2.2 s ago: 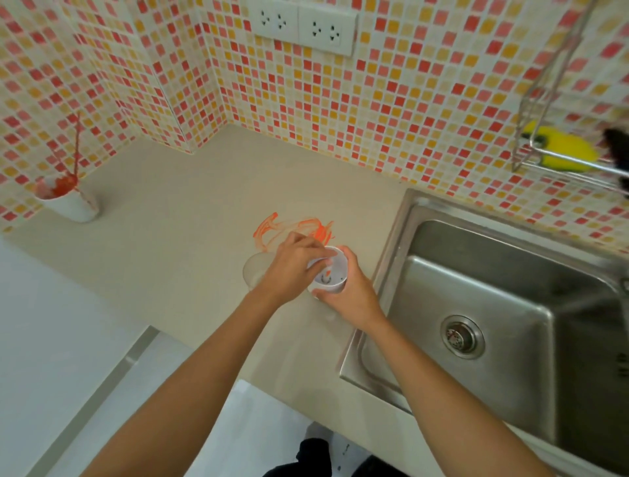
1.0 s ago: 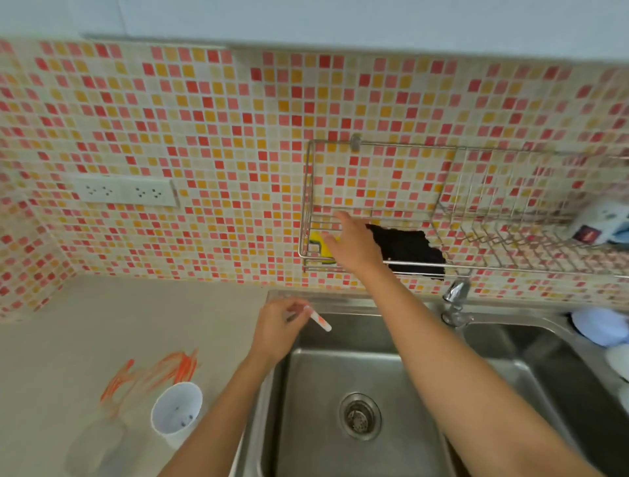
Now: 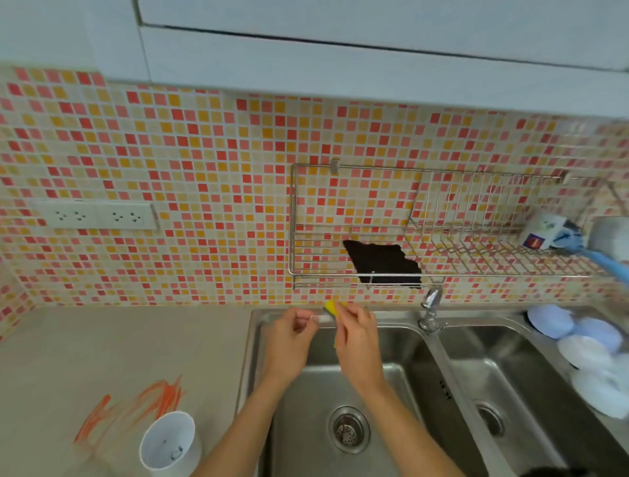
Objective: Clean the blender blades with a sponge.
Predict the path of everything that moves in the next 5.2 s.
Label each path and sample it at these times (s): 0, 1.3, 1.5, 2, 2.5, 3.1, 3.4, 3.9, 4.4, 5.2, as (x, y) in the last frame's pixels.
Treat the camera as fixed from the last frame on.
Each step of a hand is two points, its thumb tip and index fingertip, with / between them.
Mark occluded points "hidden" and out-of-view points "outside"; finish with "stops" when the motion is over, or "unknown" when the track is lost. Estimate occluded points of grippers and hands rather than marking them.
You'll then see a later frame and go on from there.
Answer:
small white blender blade stick: (320, 318) (338, 333) (343, 329) (334, 329) (329, 334) (343, 339) (346, 341) (360, 330) (370, 336) (394, 328)
yellow and green sponge: (331, 308) (348, 332) (351, 325) (343, 328) (339, 334) (350, 339) (356, 338) (368, 323) (399, 332) (428, 330)
left hand: (315, 317)/(317, 317) (334, 342)/(333, 331) (336, 334)/(334, 328) (334, 325)/(337, 338) (328, 329)/(333, 349) (333, 330)/(337, 350) (343, 348)/(343, 342) (350, 327)/(355, 337) (355, 330)/(360, 345) (381, 324)/(382, 329)
right hand: (336, 321)/(334, 300) (348, 340)/(339, 327) (351, 333)/(342, 321) (349, 349)/(343, 323) (344, 355)/(338, 331) (348, 353)/(346, 336) (353, 345)/(347, 333) (367, 341)/(366, 320) (398, 337)/(395, 322) (430, 334)/(430, 325)

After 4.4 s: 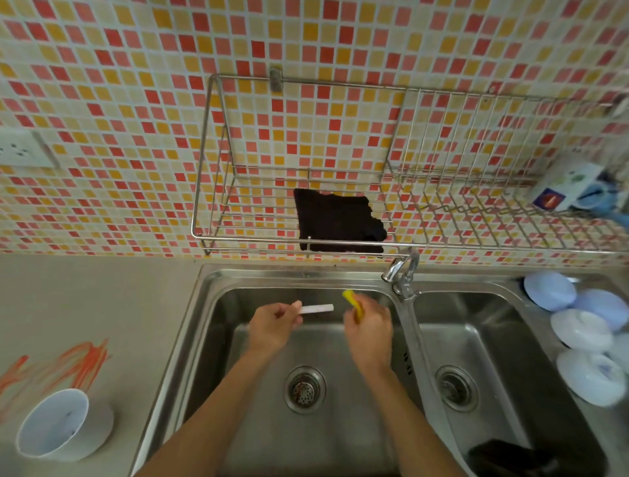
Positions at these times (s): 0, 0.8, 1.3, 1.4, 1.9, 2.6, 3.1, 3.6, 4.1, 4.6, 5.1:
small white blender blade stick: (316, 309) (347, 300) (369, 301) (372, 304) (381, 310) (317, 318) (299, 330) (297, 325) (298, 317) (289, 317) (275, 364)
yellow and green sponge: (354, 304) (396, 300) (399, 303) (399, 303) (417, 305) (384, 326) (374, 313) (373, 302) (389, 293) (411, 301) (330, 353)
left hand: (298, 301)/(301, 320) (332, 294)/(332, 301) (357, 293)/(359, 293) (362, 293)/(363, 291) (376, 301)/(378, 295) (310, 310)/(311, 303) (288, 320)/(289, 316) (287, 317)/(287, 311) (286, 310)/(286, 303) (277, 312)/(276, 304) (277, 362)/(275, 361)
right hand: (352, 311)/(351, 293) (396, 305)/(400, 294) (401, 309)/(402, 287) (401, 308)/(401, 288) (414, 307)/(415, 292) (369, 316)/(367, 308) (367, 306)/(363, 315) (364, 299)/(362, 312) (381, 289)/(376, 298) (410, 280)/(405, 291) (326, 348)/(328, 355)

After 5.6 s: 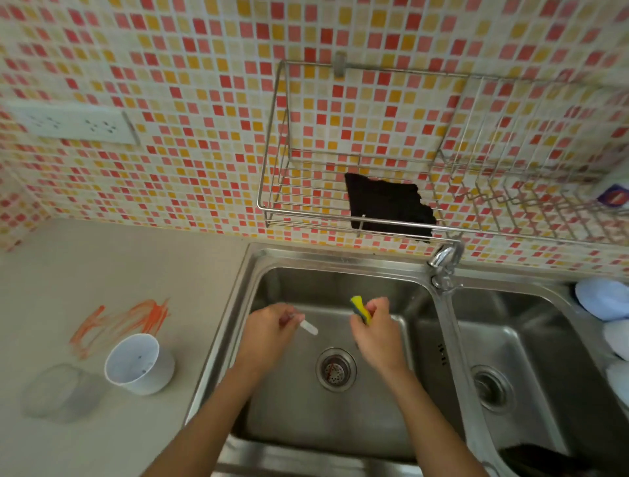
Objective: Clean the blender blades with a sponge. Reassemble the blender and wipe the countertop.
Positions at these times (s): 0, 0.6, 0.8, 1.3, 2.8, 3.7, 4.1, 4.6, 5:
white cylindrical blender body: (140, 364) (140, 364) (140, 364) (140, 364) (131, 362) (35, 384) (54, 383) (62, 379) (62, 379)
small white blender blade stick: (308, 326) (251, 281) (225, 294) (164, 315) (120, 359) hidden hidden hidden hidden
yellow and green sponge: (361, 310) (326, 177) (315, 184) (309, 187) (330, 190) stops
clear plastic blender cup: (59, 393) (59, 393) (59, 393) (59, 393) hidden (59, 404) (54, 406) hidden hidden
left hand: (301, 316)/(298, 315) (235, 270)/(237, 270) (207, 284)/(209, 284) (142, 309)/(145, 309) (64, 360)/(85, 335) (74, 411)/(60, 377) (70, 404)/(58, 369) (9, 418)/(13, 366) (131, 252)/(118, 211)
right hand: (354, 317)/(364, 313) (327, 159)/(330, 159) (308, 175)/(320, 176) (311, 166)/(329, 156) (107, 398)/(143, 341) (20, 407)/(13, 355) (38, 410)/(38, 356) (12, 362)/(72, 295) (223, 228)/(237, 197)

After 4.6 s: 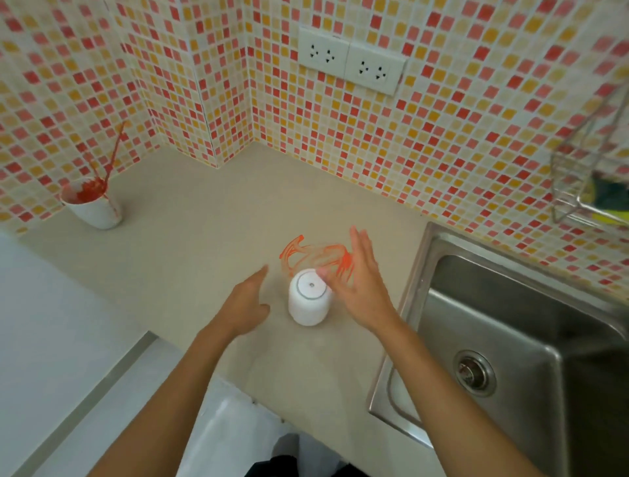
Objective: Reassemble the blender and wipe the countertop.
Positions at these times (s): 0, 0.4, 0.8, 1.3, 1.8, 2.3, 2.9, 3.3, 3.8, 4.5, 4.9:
white cylindrical blender body: (310, 297) (310, 297) (310, 297) (310, 297) (310, 297) (311, 296) (272, 228) (246, 188) (245, 193) (249, 187) (262, 199)
black cloth: outside outside outside outside (565, 223) (359, 299) (310, 302) (333, 302) (316, 300) (296, 275) (352, 224)
left hand: (263, 306)/(265, 265) (478, 211)/(470, 168) outside outside (440, 252)/(409, 199) (329, 325)/(307, 272) (299, 254)/(263, 211) (272, 209)/(233, 173) (268, 213)/(233, 176) (273, 208)/(237, 171) (287, 221)/(252, 182)
right hand: (318, 268)/(353, 226) (585, 218)/(610, 190) outside outside (625, 218)/(611, 198) (349, 302)/(349, 300) (287, 299)/(296, 276) (312, 292)/(327, 274) (291, 294)/(303, 272) (274, 268)/(285, 249) (331, 215)/(345, 205)

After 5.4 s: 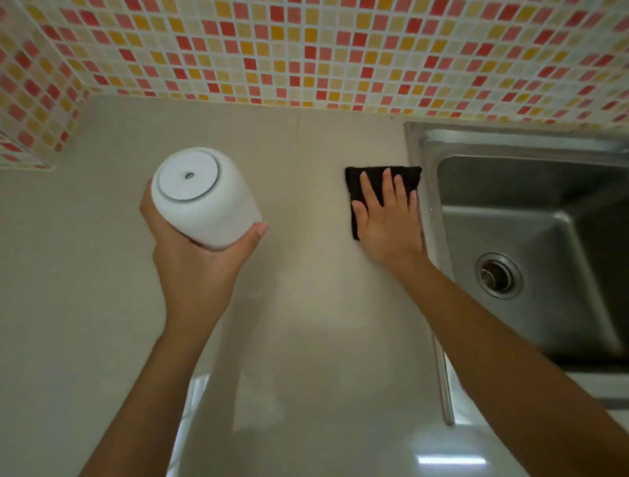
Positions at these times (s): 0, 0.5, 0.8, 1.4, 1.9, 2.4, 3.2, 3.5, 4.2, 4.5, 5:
white cylindrical blender body: (204, 198) (160, 203) (136, 214) (139, 233) (178, 197) (154, 199) (179, 194) (176, 201) (214, 228) (255, 224) (266, 220)
black cloth: (381, 195) (341, 209) (310, 233) (308, 165) (364, 206) (403, 290) (401, 238) (310, 355) (366, 322) (386, 203) (392, 253)
left hand: (265, 227)/(168, 174) (222, 226)/(120, 185) (204, 240)/(92, 192) (209, 254)/(96, 208) (240, 226)/(136, 172) (222, 223)/(118, 179) (239, 221)/(139, 178) (237, 227)/(137, 183) (264, 250)/(180, 209) (299, 250)/(224, 200) (305, 251)/(239, 196)
right hand: (365, 203)/(376, 178) (317, 216)/(324, 187) (281, 250)/(289, 219) (279, 166)/(294, 143) (342, 214)/(348, 188) (372, 298)/(388, 266) (373, 246)/(389, 222) (279, 383)/(291, 334) (332, 338)/(351, 297) (357, 206)/(380, 184) (367, 260)/(379, 233)

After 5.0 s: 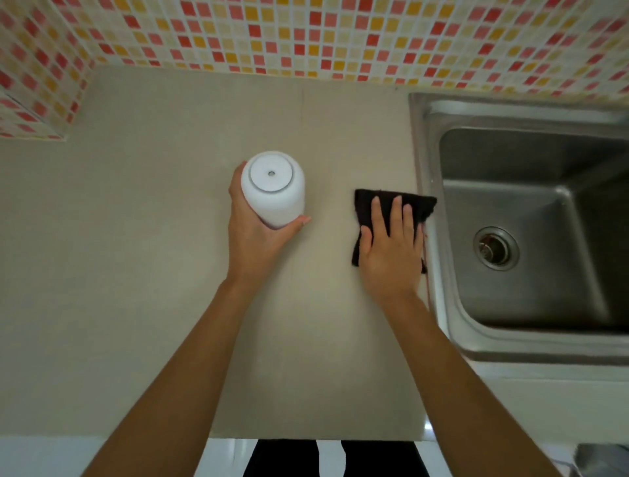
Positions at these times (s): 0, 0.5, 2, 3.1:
black cloth: (392, 222) (394, 259) outside outside
left hand: (310, 217)/(248, 165) (334, 263)/(340, 256) outside outside
right hand: (368, 228)/(380, 203) (397, 235)/(394, 234) outside outside

